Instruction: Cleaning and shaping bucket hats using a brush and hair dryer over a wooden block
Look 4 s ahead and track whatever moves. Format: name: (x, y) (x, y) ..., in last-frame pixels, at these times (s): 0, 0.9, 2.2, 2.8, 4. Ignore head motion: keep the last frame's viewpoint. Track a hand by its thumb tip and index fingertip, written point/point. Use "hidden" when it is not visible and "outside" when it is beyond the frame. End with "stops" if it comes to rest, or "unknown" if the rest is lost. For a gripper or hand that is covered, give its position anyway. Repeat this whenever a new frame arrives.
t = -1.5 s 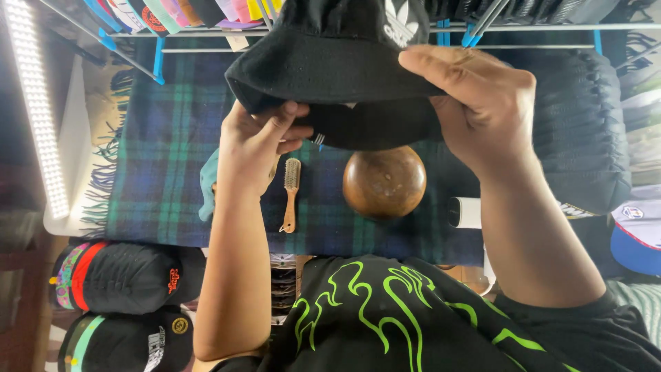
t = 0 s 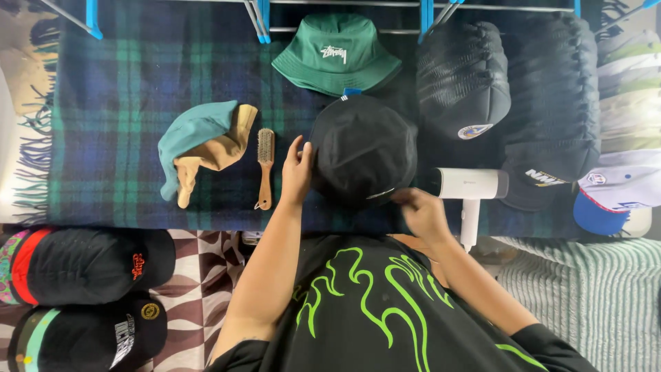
left hand: (310, 144)/(303, 137) (318, 128)/(318, 147) (302, 151)/(313, 165) (300, 161)/(310, 166) (283, 145)/(268, 134)
right hand: (406, 205)/(392, 199) (412, 141)/(407, 151) (418, 154)/(406, 159) (412, 154)/(408, 157) (418, 122)/(409, 107)

